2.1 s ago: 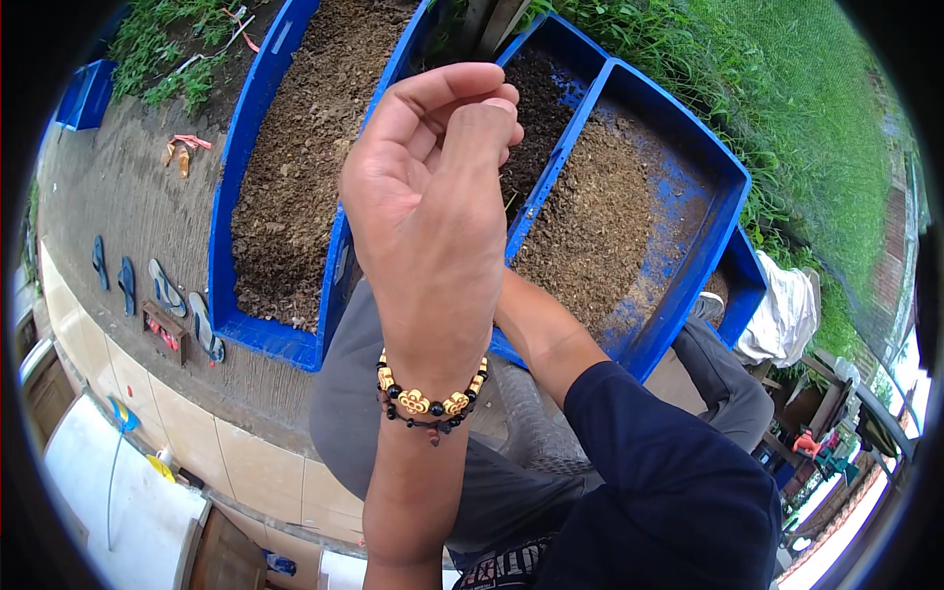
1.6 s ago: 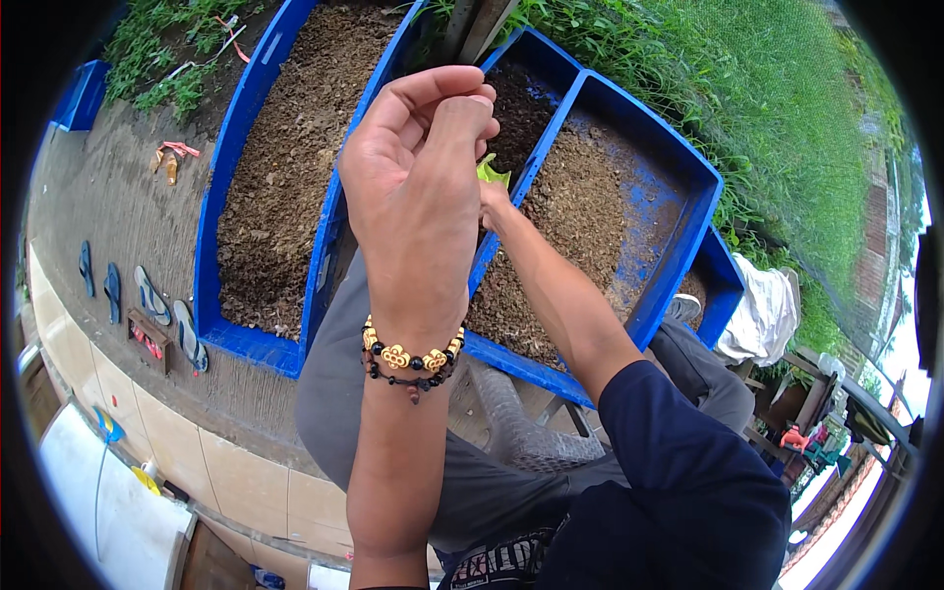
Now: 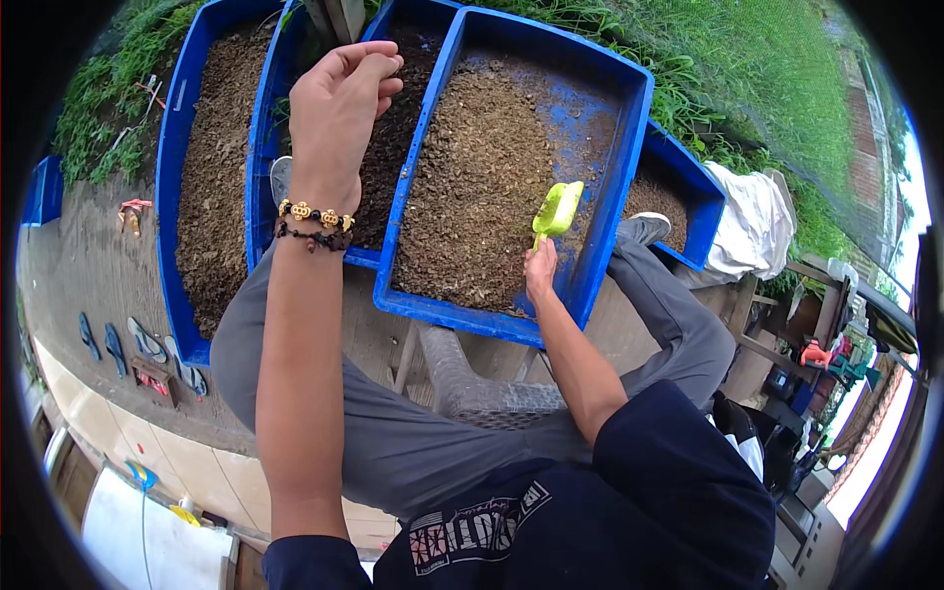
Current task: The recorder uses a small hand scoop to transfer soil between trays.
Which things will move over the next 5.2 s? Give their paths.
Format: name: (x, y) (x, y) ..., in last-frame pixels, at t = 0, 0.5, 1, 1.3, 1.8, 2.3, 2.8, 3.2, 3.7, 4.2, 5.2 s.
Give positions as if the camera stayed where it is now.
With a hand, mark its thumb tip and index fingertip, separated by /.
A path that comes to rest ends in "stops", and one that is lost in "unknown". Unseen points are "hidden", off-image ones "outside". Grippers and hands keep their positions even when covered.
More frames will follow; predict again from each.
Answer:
lime green plastic hand scoop: (558, 211) (530, 180) (483, 157) (473, 159) (451, 128) (458, 173) (453, 180) (398, 160) (469, 148) (437, 169) (441, 178)
right hand: (540, 239)/(533, 240) (515, 219)/(513, 218) (479, 195)/(477, 195) (470, 197)/(457, 199) (435, 194)/(449, 171) (451, 229)/(458, 209) (451, 232)/(443, 214) (403, 210)/(407, 181) (458, 201)/(467, 179) (438, 223)/(433, 202) (436, 237)/(441, 212)

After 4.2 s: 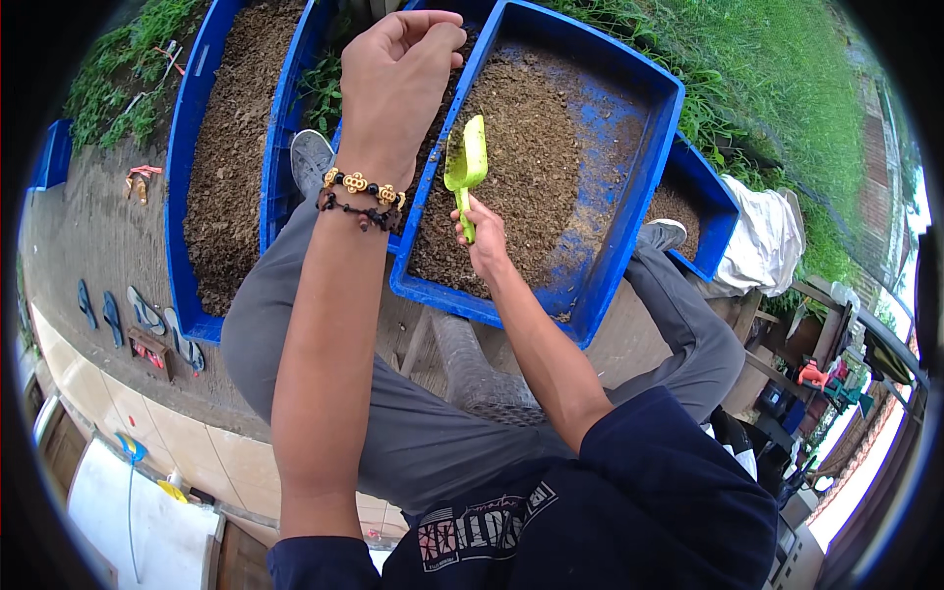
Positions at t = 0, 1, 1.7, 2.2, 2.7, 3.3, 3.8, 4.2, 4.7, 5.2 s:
lime green plastic hand scoop: (466, 156) (468, 166) (425, 140) (556, 101) (562, 104) (449, 94) (574, 108) (531, 93) (495, 69) (567, 77)
right hand: (464, 211)/(459, 190) (459, 225)/(465, 200) (436, 195)/(438, 166) (557, 140)/(555, 127) (557, 147)/(557, 133) (459, 130)/(458, 109) (571, 151)/(570, 132) (541, 139)/(535, 124) (489, 123)/(486, 104) (542, 123)/(542, 106)

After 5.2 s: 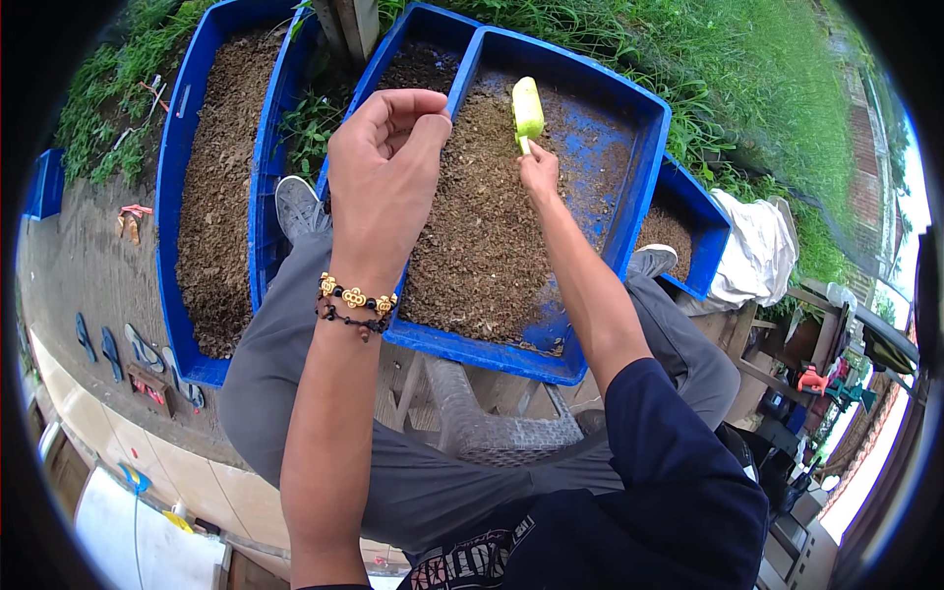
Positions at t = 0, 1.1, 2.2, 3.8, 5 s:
lime green plastic hand scoop: (527, 111) (474, 109) (455, 126) (483, 144) (495, 189)
right hand: (504, 161)/(504, 143) (477, 152)/(468, 136) (466, 163)/(455, 149) (490, 193)/(485, 175) (493, 244)/(494, 224)

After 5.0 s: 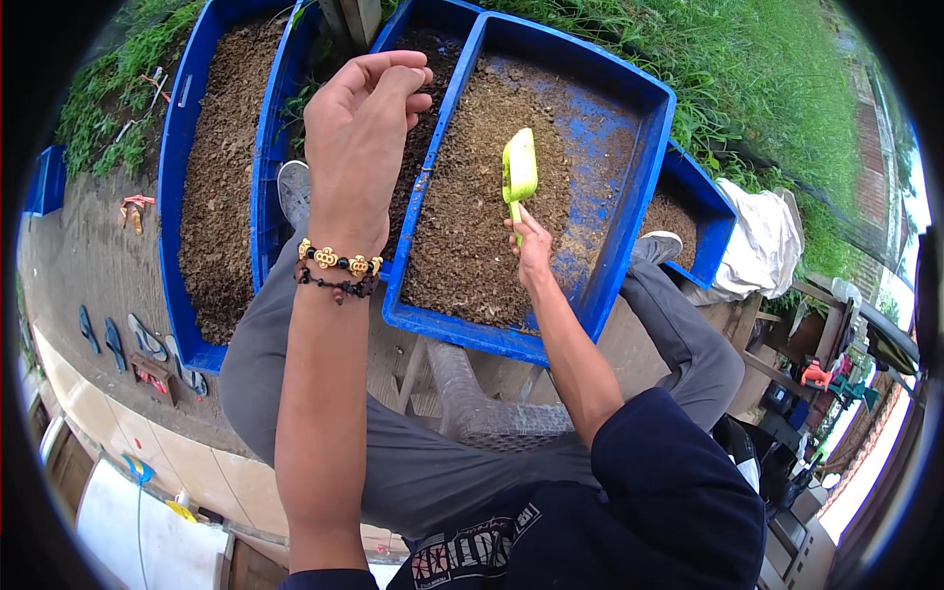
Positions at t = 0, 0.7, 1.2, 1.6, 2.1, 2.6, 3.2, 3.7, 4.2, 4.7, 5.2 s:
lime green plastic hand scoop: (519, 168) (480, 169) (496, 115) (527, 250) (527, 267) (486, 257) (460, 239) (460, 208) (499, 229) (478, 242) (467, 220)
left hand: (414, 67)/(423, 64) (421, 73)/(431, 63) (433, 73)/(441, 65) (433, 70)/(442, 63) (447, 69)/(459, 68) (445, 73)/(456, 71) (446, 71)/(455, 70) (449, 70)/(456, 71) (449, 69)/(459, 69) (448, 71)/(457, 73) (455, 72)/(466, 76)
right hand: (514, 223)/(516, 203) (473, 222)/(469, 202) (489, 182)/(491, 162) (566, 272)/(561, 278) (555, 285)/(559, 292) (513, 275)/(520, 281) (491, 248)/(498, 249) (488, 218)/(499, 220) (528, 249)/(536, 249) (506, 260)/(513, 261) (492, 234)/(499, 233)

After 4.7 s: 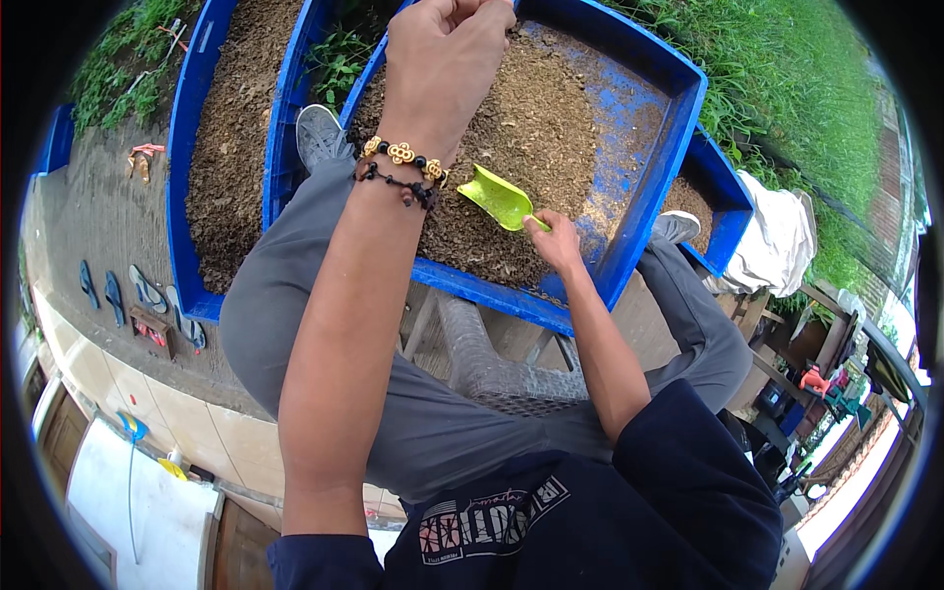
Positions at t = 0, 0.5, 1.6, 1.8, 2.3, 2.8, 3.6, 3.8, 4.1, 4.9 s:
lime green plastic hand scoop: (499, 199) (489, 176) (528, 244) (527, 260) (485, 233) (480, 216) (522, 238) (511, 245) (487, 238) (481, 177)
left hand: (503, 8)/(510, 13) (511, 9)/(520, 15) (505, 15)/(513, 22) (506, 12)/(517, 17) (508, 14)/(518, 19) (524, 9)/(533, 16) (518, 6)/(524, 12) stops
right hand: (526, 220)/(532, 222) (514, 192)/(520, 193) (561, 255)/(564, 251) (558, 275)/(563, 273) (511, 254)/(517, 253) (508, 229)/(513, 228) (548, 255)/(554, 255) (540, 267)/(544, 261) (515, 256)/(519, 250) (509, 194)/(521, 196)

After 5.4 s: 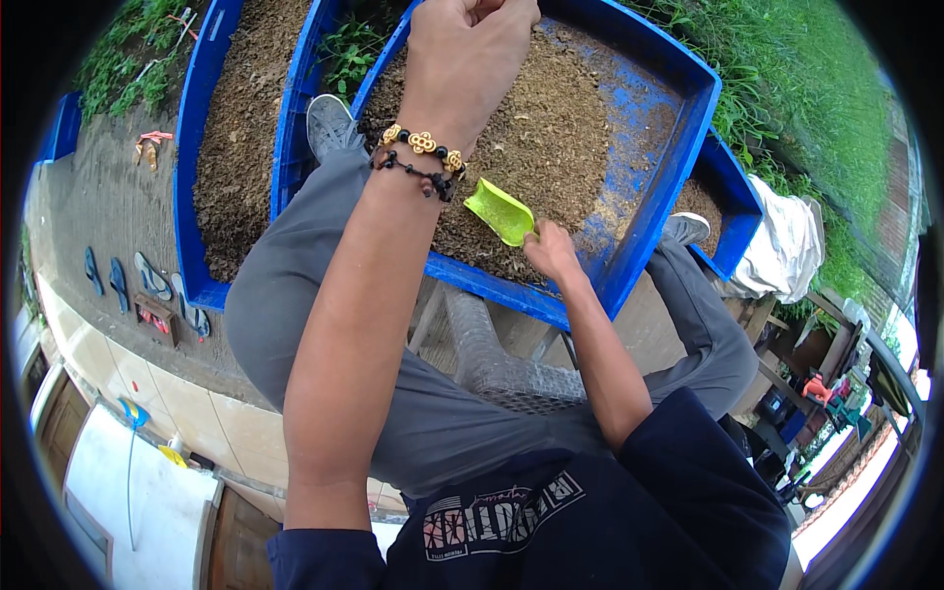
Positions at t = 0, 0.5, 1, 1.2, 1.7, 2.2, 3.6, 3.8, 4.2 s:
lime green plastic hand scoop: (503, 214) (493, 195) (504, 200) (500, 225) (477, 212) (489, 176) (490, 224) (499, 226) (504, 228)
right hand: (530, 236)/(539, 234) (522, 212)/(528, 208) (536, 222)/(546, 222) (525, 245)/(535, 241) (508, 229)/(515, 223) (520, 194)/(531, 194) (519, 240)/(529, 243) (528, 240)/(538, 243) (532, 249)/(541, 252)

